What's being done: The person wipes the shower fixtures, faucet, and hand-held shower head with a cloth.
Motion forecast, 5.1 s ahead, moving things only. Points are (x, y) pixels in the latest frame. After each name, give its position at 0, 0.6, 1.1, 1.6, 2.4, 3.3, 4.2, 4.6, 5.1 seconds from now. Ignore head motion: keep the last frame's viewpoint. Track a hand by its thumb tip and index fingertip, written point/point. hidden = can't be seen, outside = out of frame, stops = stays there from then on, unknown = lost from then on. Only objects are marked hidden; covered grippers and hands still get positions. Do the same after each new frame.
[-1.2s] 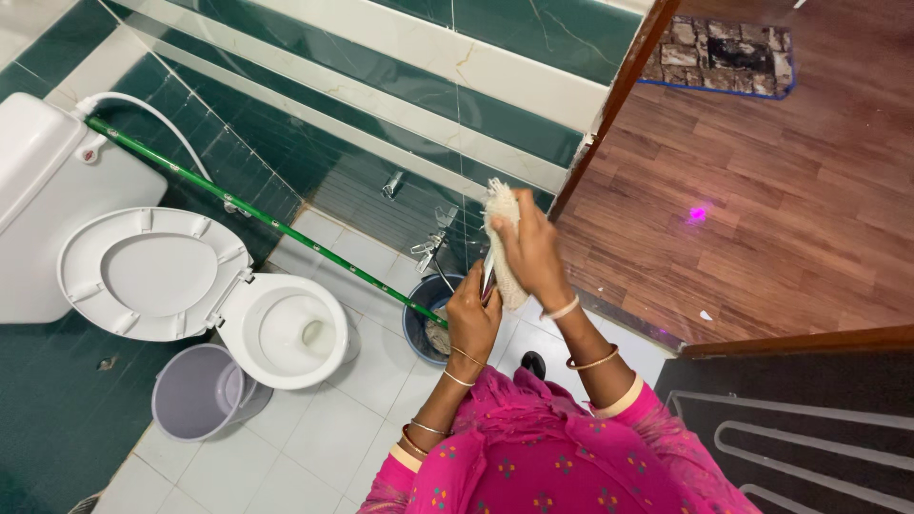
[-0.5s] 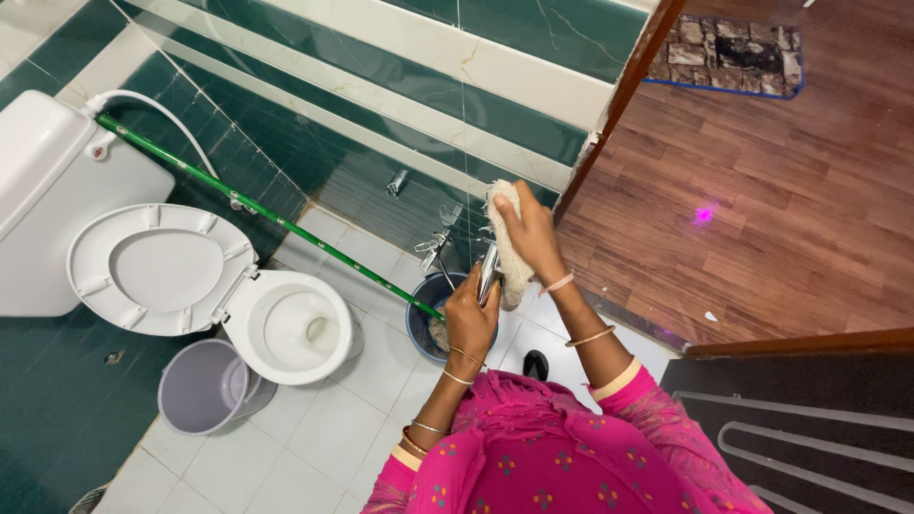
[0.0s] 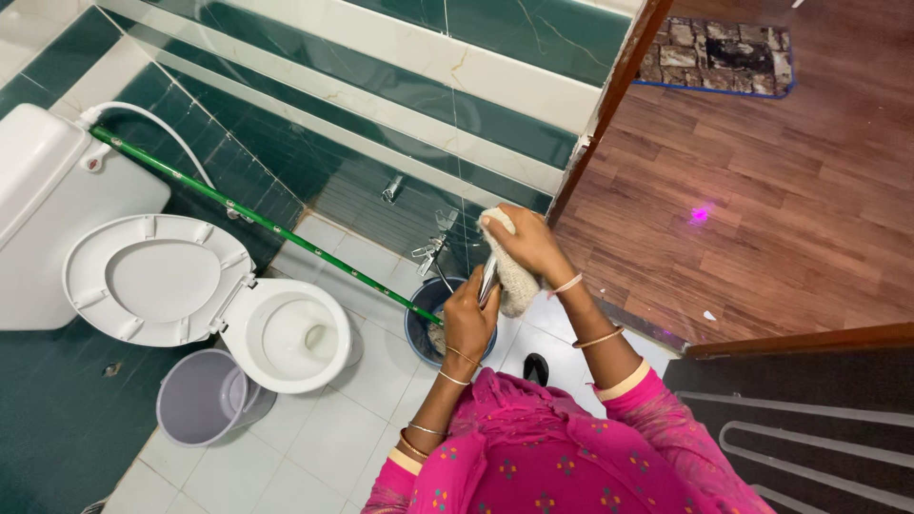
beige woven cloth: (510, 264) (534, 287) (521, 325) (495, 328) (491, 333) (542, 360) (791, 315) (792, 194) (832, 130)
chrome hand-held shower head: (488, 273) (484, 275) (370, 206) (365, 175) (370, 170) (386, 171) hidden hidden hidden
left hand: (495, 285)/(481, 259) (494, 296)/(488, 283) (399, 220)/(393, 227) (388, 195)/(377, 192) (391, 195)/(373, 188) (507, 342)/(522, 351) (714, 293)/(718, 277) (792, 200)/(810, 163) (824, 121)/(826, 109)
right hand: (484, 219)/(489, 220) (500, 221)/(491, 246) (502, 273)/(492, 290) (482, 285)/(472, 297) (488, 285)/(474, 297) (583, 318)/(550, 311) (849, 325)/(817, 292) (818, 207)/(794, 190) (876, 141)/(832, 126)

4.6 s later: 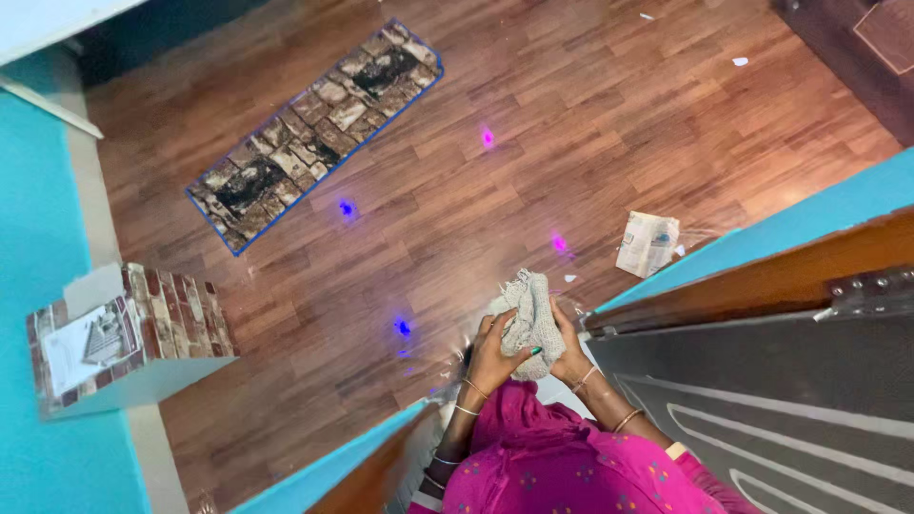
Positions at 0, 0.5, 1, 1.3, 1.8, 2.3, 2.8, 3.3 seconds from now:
beige woven cloth: (527, 323) (497, 246) (494, 113) (532, 61) outside (641, 109) (744, 62) (865, 65)
left hand: (533, 350)/(512, 305) (485, 252)/(475, 240) (477, 103)/(471, 107) (515, 53)/(512, 53) outside outside outside outside
right hand: (552, 298)/(524, 296) (531, 223)/(493, 227) (520, 95)/(496, 106) (555, 56)/(540, 59) outside (648, 96)/(660, 102) (761, 61)/(768, 70) (863, 65)/(879, 75)

